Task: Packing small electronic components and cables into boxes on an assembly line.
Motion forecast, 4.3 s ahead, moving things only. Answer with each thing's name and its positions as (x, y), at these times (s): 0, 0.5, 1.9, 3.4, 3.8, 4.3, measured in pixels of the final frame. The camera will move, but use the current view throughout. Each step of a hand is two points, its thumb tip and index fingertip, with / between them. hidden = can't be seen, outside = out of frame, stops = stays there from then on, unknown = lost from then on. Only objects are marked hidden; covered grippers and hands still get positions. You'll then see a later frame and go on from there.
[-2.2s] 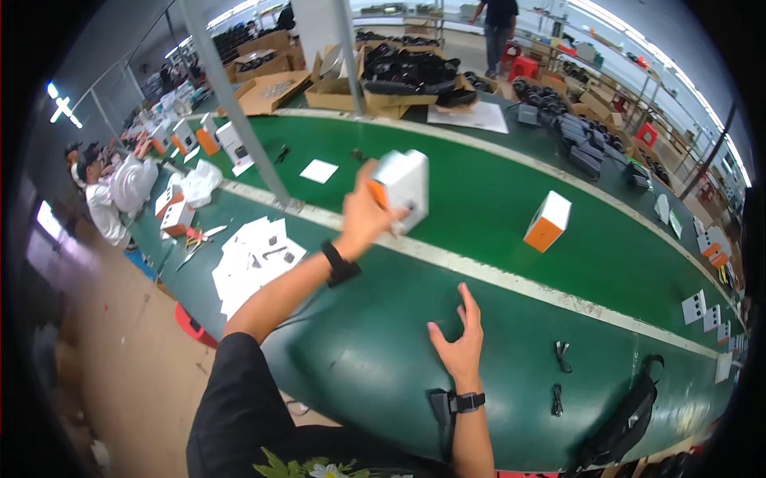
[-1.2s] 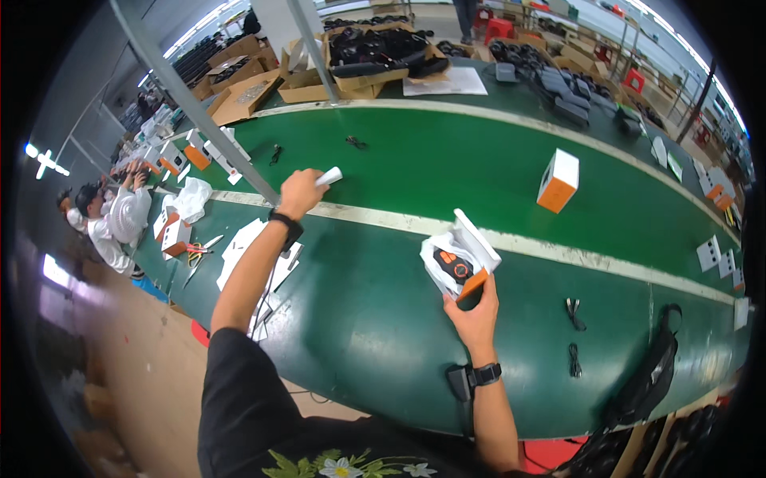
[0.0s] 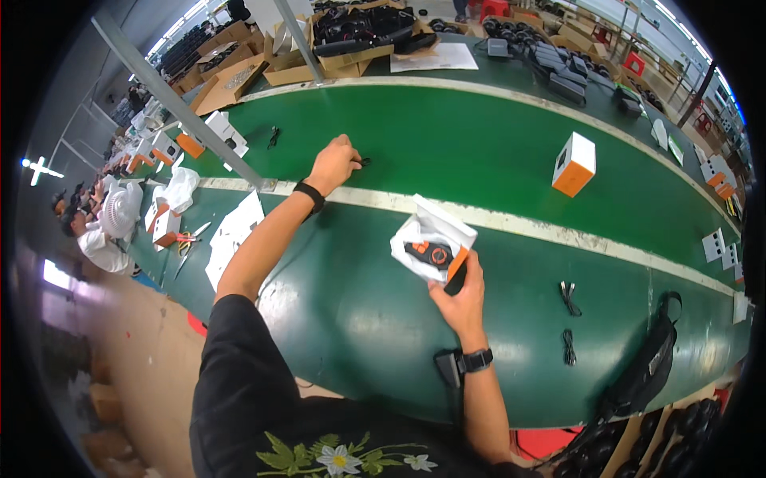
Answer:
white and orange product box: (433, 245) (431, 250) (435, 287) (548, 134) stops
white paper leaflet: (198, 172) (198, 172) (198, 172) (267, 165) (274, 156) (286, 155)
left hand: (358, 166)/(359, 159) (396, 297)/(404, 292) (431, 278)/(449, 256) (303, 132)/(294, 135) (299, 154)/(282, 158) (307, 160)/(285, 167)
right hand: (434, 284)/(462, 247) (436, 280)/(457, 240) (466, 280)/(475, 252) (497, 268)/(503, 246) (489, 267)/(491, 249) (483, 265)/(481, 251)

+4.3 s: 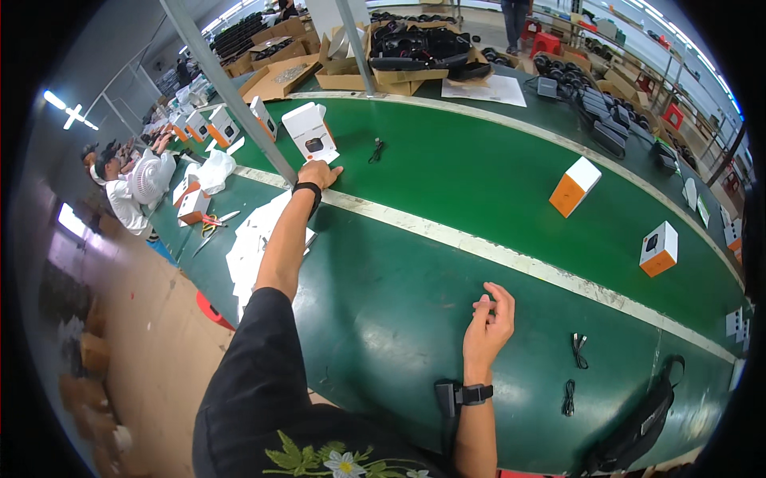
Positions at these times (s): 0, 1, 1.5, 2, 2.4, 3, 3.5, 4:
white and orange product box: (310, 131) (310, 131) (310, 131) (346, 129) (364, 156) (451, 267) stops
white paper leaflet: (326, 159) (347, 168) (356, 182) (303, 236) (303, 236) hidden hidden hidden
coiled black cable: (377, 149) (377, 149) (377, 149) (377, 149) (377, 149) (377, 149) (429, 185) (421, 336)
left hand: (345, 168)/(323, 170) (356, 174)/(335, 164) (357, 189)/(346, 168) (339, 137)/(335, 95) (362, 144)/(358, 130) (445, 140)/(453, 129) (410, 183)/(414, 175) (408, 295)/(430, 288)
right hand: (489, 298)/(489, 284) (487, 300)/(485, 293) (491, 299)/(487, 294) (487, 297)/(484, 292) (470, 302)/(483, 283) (429, 299)/(482, 283) (454, 310)/(480, 276) (460, 308)/(475, 268)

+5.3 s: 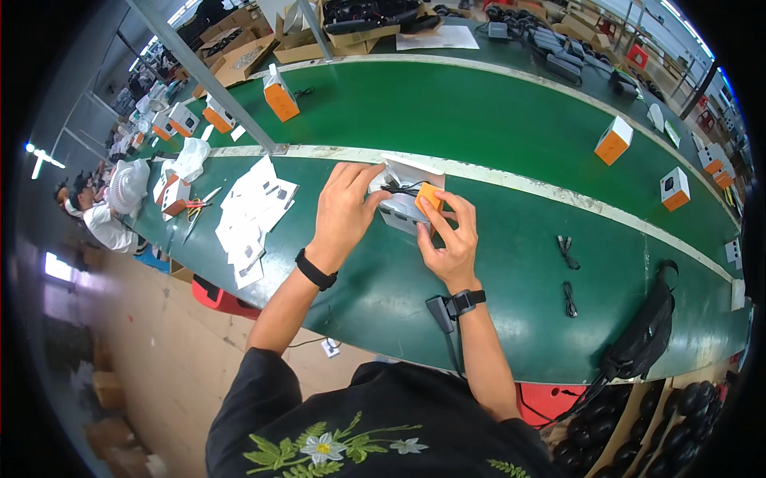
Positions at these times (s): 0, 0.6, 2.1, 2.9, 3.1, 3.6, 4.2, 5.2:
white and orange product box: (409, 198) (397, 194) (381, 191) (379, 191) (379, 196) (386, 200) (390, 202) (587, 131)
white and orange product box: (280, 93) (280, 93) (280, 93) (280, 93) (280, 93) (280, 93) (280, 93) (350, 91)
coiled black cable: (400, 188) (388, 185) (370, 181) (358, 185) (355, 186) hidden hidden hidden
left hand: (386, 194)/(386, 165) (380, 189)/(363, 153) (357, 193)/(366, 183) (368, 201)/(375, 189) (366, 202)/(375, 183) (362, 205)/(381, 187) (374, 210)/(384, 197) (363, 112)/(344, 84)
right hand: (426, 225)/(425, 198) (416, 221)/(412, 195) (397, 218)/(389, 194) (396, 217)/(387, 195) (400, 216)/(391, 193) (406, 212)/(404, 194) (405, 210)/(396, 196) (531, 155)/(567, 141)

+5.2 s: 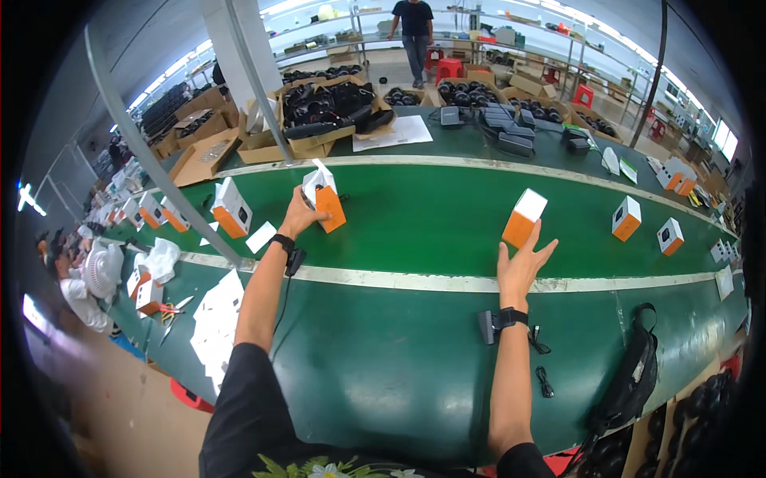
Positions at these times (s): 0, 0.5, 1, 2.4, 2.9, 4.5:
white and orange product box: (323, 198) (435, 281) (442, 284) (432, 306) (427, 303) (557, 223)
white paper leaflet: (261, 237) (261, 237) (261, 237) (261, 237) (261, 237) (343, 232)
coiled black cable: (345, 197) (345, 197) (367, 226) hidden hidden hidden
left hand: (336, 218)/(314, 186) (386, 239)/(384, 209) (369, 233)/(369, 224) (408, 298)/(419, 280) (404, 314)/(423, 295) (344, 250)/(325, 236)
right hand: (509, 245)/(544, 224) (432, 314)/(451, 275) (429, 317)/(440, 279) (434, 305)/(455, 284) (429, 308)/(440, 295) (510, 243)/(542, 222)

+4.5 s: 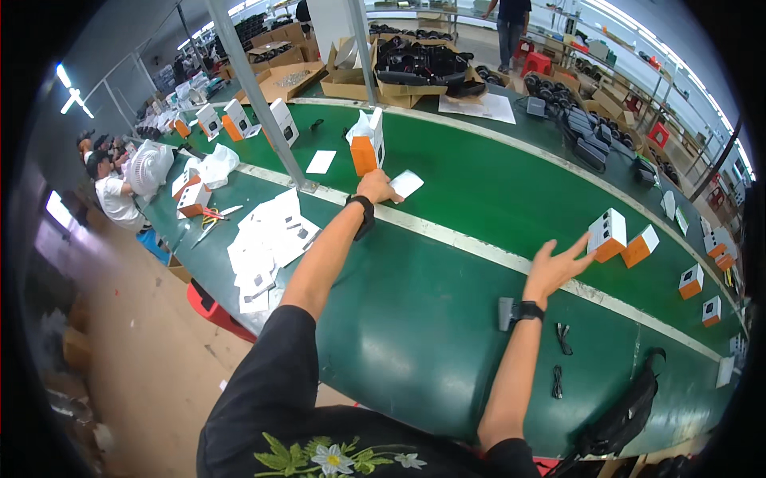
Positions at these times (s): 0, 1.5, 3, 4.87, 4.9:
white and orange product box: (366, 143) (438, 178) (441, 250) (437, 267) (438, 266)
white paper leaflet: (406, 184) (315, 215) (304, 231) stops
coiled black cable: (316, 124) (316, 124) (435, 261) hidden hidden
left hand: (402, 201)/(387, 183) (316, 225)/(304, 210) (425, 255)/(431, 245) (422, 280)/(443, 252) (423, 285)/(445, 253)
right hand: (561, 240)/(595, 230) (439, 210)/(452, 183) (444, 274)/(457, 233) (435, 270)/(452, 255) (433, 269)/(453, 255)

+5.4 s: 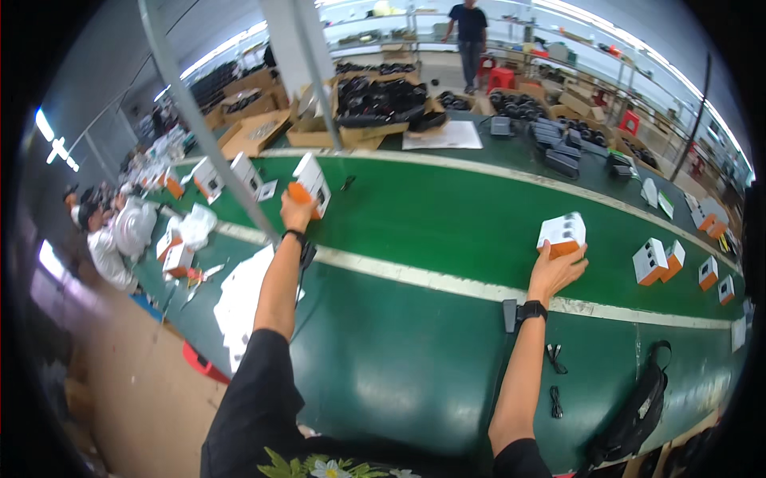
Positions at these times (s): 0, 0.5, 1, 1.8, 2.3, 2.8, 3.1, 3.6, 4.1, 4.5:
white and orange product box: (561, 235) (635, 259) stops
white and orange product box: (309, 185) (450, 266) (457, 298) (463, 303) (468, 306) (461, 310) (461, 307) (460, 305) (520, 271) (579, 248)
coiled black cable: (348, 183) (348, 183) (363, 181) (475, 307) (469, 294) hidden hidden hidden hidden hidden
left hand: (320, 199)/(291, 189) (432, 318)/(428, 286) (365, 188)/(359, 177) (453, 292)/(460, 285) (432, 280)/(431, 248) (450, 312)/(467, 289) (450, 311)/(470, 292) (451, 307)/(469, 292) (519, 270)/(530, 248) (568, 253)/(568, 214)
right hand: (556, 243)/(588, 243) (416, 299)/(461, 262) (457, 331)/(468, 295) (466, 326)/(477, 290) (475, 318)/(468, 300) (474, 314)/(489, 296) (475, 314)/(474, 300) (474, 305)/(479, 300) (530, 309)/(553, 296) (540, 316)/(558, 306)

